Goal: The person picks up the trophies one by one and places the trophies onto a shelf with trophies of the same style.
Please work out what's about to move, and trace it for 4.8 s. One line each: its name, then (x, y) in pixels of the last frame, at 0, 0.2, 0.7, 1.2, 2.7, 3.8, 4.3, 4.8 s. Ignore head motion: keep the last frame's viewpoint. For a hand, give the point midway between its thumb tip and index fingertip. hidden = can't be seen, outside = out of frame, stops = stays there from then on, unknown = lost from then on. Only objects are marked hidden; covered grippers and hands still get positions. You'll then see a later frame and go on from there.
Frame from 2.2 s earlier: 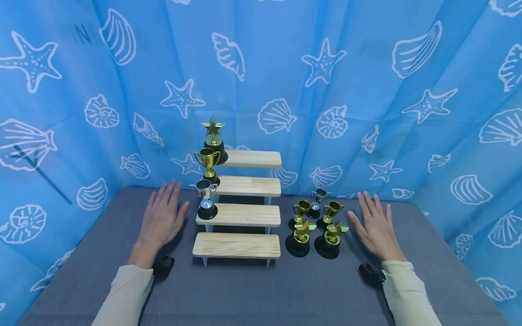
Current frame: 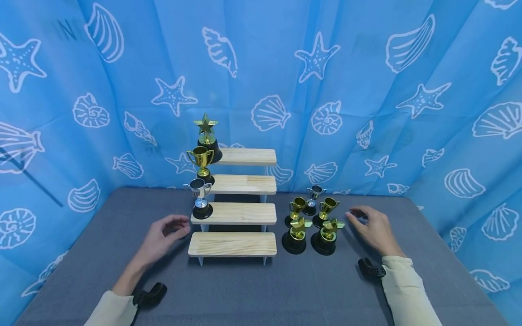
left hand: (195, 223) (196, 226) (200, 233) (201, 241) stops
right hand: (354, 212) (353, 212) (353, 212) (352, 211) (349, 224) (336, 235) (335, 235) (332, 237)

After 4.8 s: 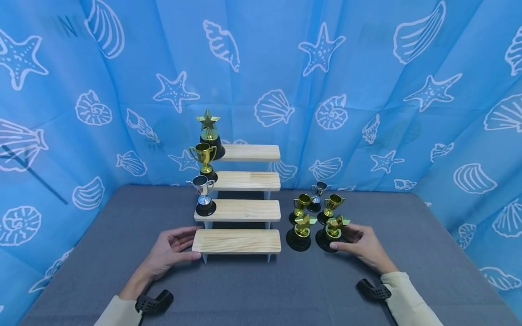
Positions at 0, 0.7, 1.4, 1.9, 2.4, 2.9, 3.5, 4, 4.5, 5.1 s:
gold star trophy with black base: (331, 234) (331, 234) (332, 234) (334, 232) (336, 228) (344, 216) (343, 200) (334, 185) (326, 168) (323, 159)
right hand: (338, 234) (336, 233) (336, 234) (338, 230) (340, 226) (348, 215) (346, 197) (336, 184) (328, 166) (325, 158)

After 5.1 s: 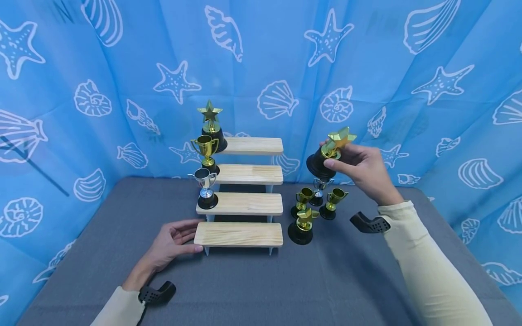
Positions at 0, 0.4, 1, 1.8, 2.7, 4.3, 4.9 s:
gold star trophy with black base: (328, 154) (323, 150) (318, 141) (310, 126) (289, 127) (269, 130) (261, 132)
right hand: (330, 153) (325, 148) (320, 141) (311, 126) (290, 127) (268, 132) (260, 134)

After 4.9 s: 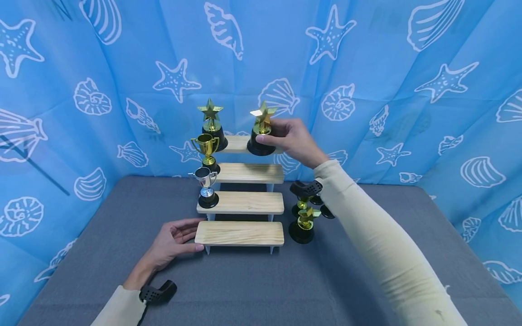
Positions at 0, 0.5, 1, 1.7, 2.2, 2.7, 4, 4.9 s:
gold star trophy with black base: (262, 130) (257, 132) (254, 130) (251, 128) (250, 128) (246, 128) (241, 127) (241, 126)
right hand: (261, 133) (256, 133) (254, 133) (251, 132) (249, 132) (246, 135) (241, 132) (240, 129)

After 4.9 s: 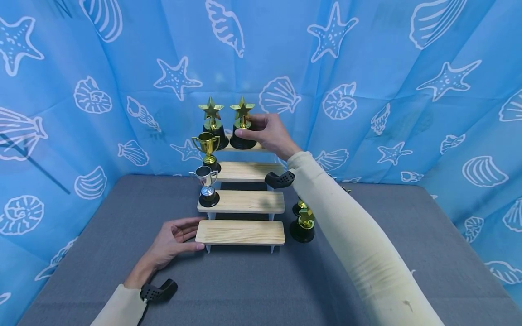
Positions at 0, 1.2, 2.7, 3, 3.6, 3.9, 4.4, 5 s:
right hand: (241, 128) (260, 121) (295, 143) (298, 149) (305, 165) (309, 173) (313, 183) (321, 190)

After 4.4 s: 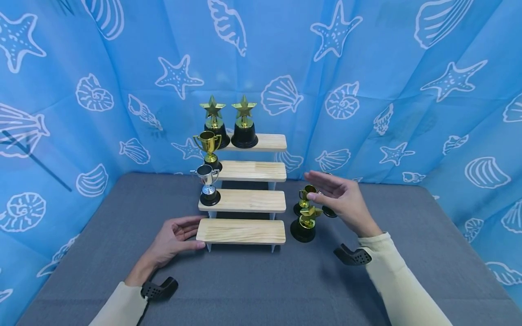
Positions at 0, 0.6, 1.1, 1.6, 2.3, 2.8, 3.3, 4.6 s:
right hand: (314, 183) (322, 191) (324, 196) (326, 202) (326, 213) (323, 218) (318, 222) (311, 224)

